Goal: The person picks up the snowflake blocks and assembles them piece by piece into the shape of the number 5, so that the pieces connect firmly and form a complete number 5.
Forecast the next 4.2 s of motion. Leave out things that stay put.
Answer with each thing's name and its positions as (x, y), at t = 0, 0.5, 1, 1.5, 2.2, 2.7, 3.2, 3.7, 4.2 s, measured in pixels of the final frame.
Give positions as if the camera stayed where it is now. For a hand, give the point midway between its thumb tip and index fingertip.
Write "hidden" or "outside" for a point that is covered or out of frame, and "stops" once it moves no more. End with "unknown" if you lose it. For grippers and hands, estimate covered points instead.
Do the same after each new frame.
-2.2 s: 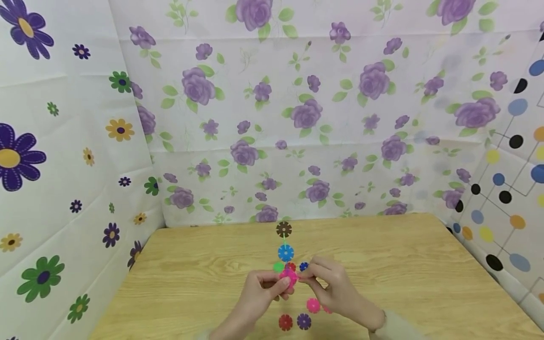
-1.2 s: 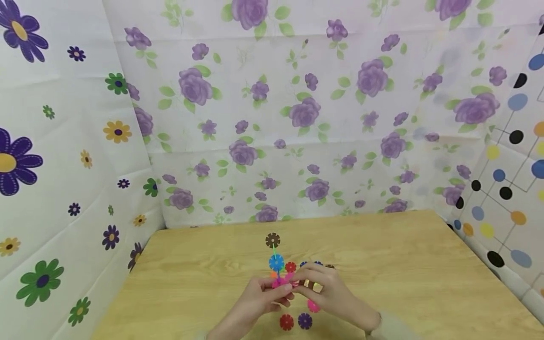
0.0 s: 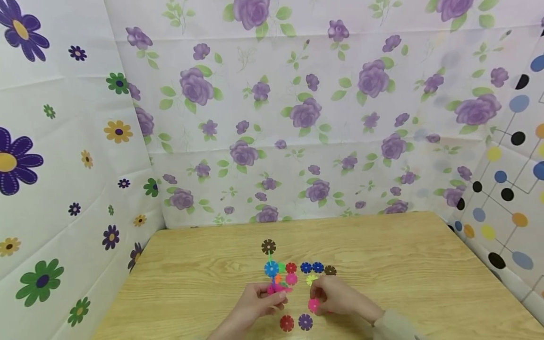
multicolored snowflake block assembly: (272, 271) (274, 277) (274, 279) (274, 277) (275, 277) (277, 282) (276, 283) (278, 282) (282, 282)
pink snowflake block: (283, 290) (287, 294) (288, 297) (288, 293) (287, 296) (288, 300) (289, 298) (291, 294) (293, 297)
pink snowflake block: (314, 305) (307, 292) (303, 296) (303, 291) (301, 294) (301, 299) (300, 296) stops
right hand: (308, 303) (300, 289) (296, 288) (296, 287) (296, 293) (296, 298) (294, 292) (296, 290) (298, 293)

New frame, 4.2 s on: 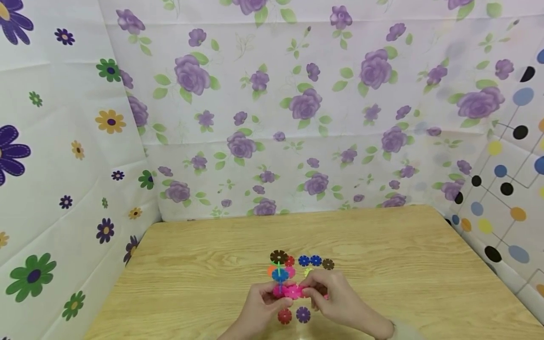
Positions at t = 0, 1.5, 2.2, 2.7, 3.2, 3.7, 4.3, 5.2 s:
multicolored snowflake block assembly: (280, 277) (275, 264) (265, 263) (262, 260) (262, 259) (264, 256) (270, 254) (270, 256)
pink snowflake block: (292, 292) (280, 285) (272, 281) (271, 276) (272, 275) (274, 273) (280, 271) (277, 277)
pink snowflake block: (303, 291) (289, 284) (283, 280) (282, 276) (283, 274) (286, 272) (290, 271) (288, 278)
pink snowflake block: (328, 302) (328, 302) (328, 302) (328, 299) (313, 281) (304, 273) (303, 270) (300, 280)
left hand: (290, 286) (293, 283) (284, 280) (283, 276) (283, 274) (285, 271) (291, 271) (290, 276)
right hand: (297, 288) (287, 279) (311, 287) (322, 296) (305, 279) (298, 267) (297, 267) (297, 278)

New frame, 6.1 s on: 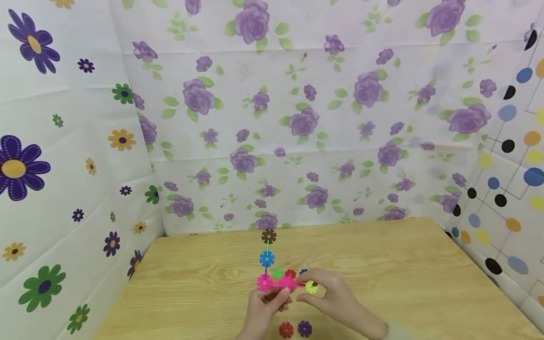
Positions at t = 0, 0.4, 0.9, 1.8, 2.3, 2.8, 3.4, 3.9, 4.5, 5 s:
multicolored snowflake block assembly: (267, 264) (268, 266) (266, 269) (260, 273) (256, 277) (251, 275) (252, 280) stops
pink snowflake block: (276, 284) (277, 284) (280, 286) (273, 289) (270, 292) (263, 288) (266, 291) stops
pink snowflake block: (287, 284) (288, 284) (290, 283) (283, 286) (280, 289) (274, 285) (276, 288) stops
pink snowflake block: (298, 284) (299, 284) (301, 283) (292, 285) (288, 287) (281, 284) (284, 287) stops
yellow snowflake block: (312, 287) (312, 287) (312, 287) (312, 287) (312, 287) (312, 287) (312, 285) (309, 286) (300, 284) (300, 286)
left hand: (286, 285) (288, 283) (290, 281) (285, 281) (281, 285) (275, 281) (275, 285) stops
right hand: (292, 285) (296, 278) (297, 277) (306, 270) (313, 283) (308, 285) (305, 283) (304, 279) (295, 277) (294, 278)

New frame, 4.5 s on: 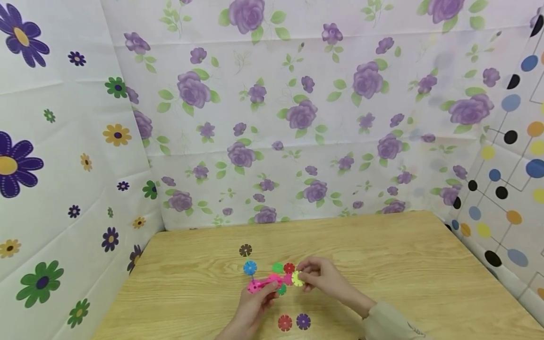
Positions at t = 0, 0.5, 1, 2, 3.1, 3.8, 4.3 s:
multicolored snowflake block assembly: (252, 273) (254, 275) (255, 274) (256, 273) (265, 272) (271, 254) (268, 257)
pink snowflake block: (265, 282) (266, 286) (268, 287) (267, 287) (264, 287) (267, 266) (265, 269)
pink snowflake block: (275, 280) (276, 284) (278, 286) (277, 286) (272, 294) (273, 274) (271, 277)
pink snowflake block: (285, 280) (285, 283) (287, 285) (287, 286) (280, 302) (279, 283) (277, 285)
yellow snowflake block: (298, 279) (297, 280) (297, 283) (297, 286) (288, 309) (286, 290) (284, 292)
left hand: (276, 278) (277, 280) (278, 281) (278, 282) (271, 288) (285, 291) (285, 291)
right hand: (293, 271) (292, 272) (293, 275) (292, 278) (284, 301) (281, 283) (280, 284)

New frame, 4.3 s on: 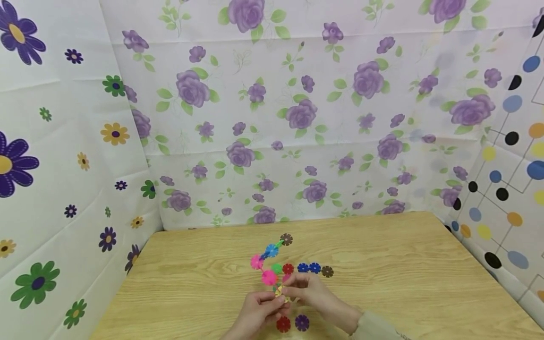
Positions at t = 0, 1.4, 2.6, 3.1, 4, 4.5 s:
multicolored snowflake block assembly: (267, 258) (268, 257) (271, 256) (274, 256) (280, 256) (280, 257)
brown snowflake block: (327, 271) (326, 271) (314, 274) (303, 279) (290, 288) (289, 288)
left hand: (284, 292) (273, 294) (274, 292) (275, 291) (279, 293) (279, 293)
right hand: (278, 285) (323, 270) (310, 269) (298, 274) (285, 283) (285, 283)

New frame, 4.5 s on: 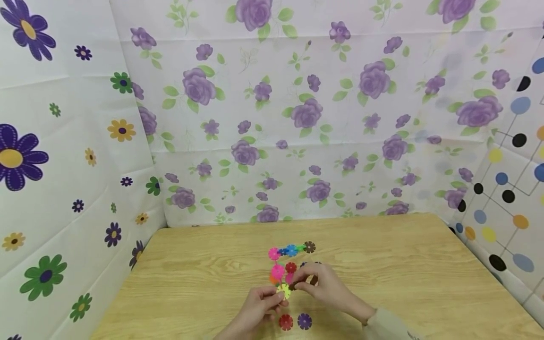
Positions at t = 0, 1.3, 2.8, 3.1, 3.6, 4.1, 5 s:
multicolored snowflake block assembly: (284, 255) (277, 258) (261, 262) (260, 261) (263, 263) (266, 262) (267, 262)
pink snowflake block: (276, 263) (271, 266) (254, 273) (253, 273) (256, 274) (259, 272) (260, 271)
pink snowflake block: (278, 272) (275, 275) (258, 282) (258, 282) (259, 283) (262, 281) (263, 279)
pink snowflake block: (280, 282) (279, 284) (263, 293) (264, 292) (265, 294) (266, 292) (267, 289)
yellow snowflake block: (283, 291) (283, 293) (268, 302) (269, 302) (270, 303) (271, 302) (271, 298)
brown snowflake block: (293, 286) (291, 288) hidden hidden hidden hidden (281, 292)
pink snowflake block: (289, 278) (289, 278) (289, 278) (291, 279) (296, 286) (298, 287) (293, 284)

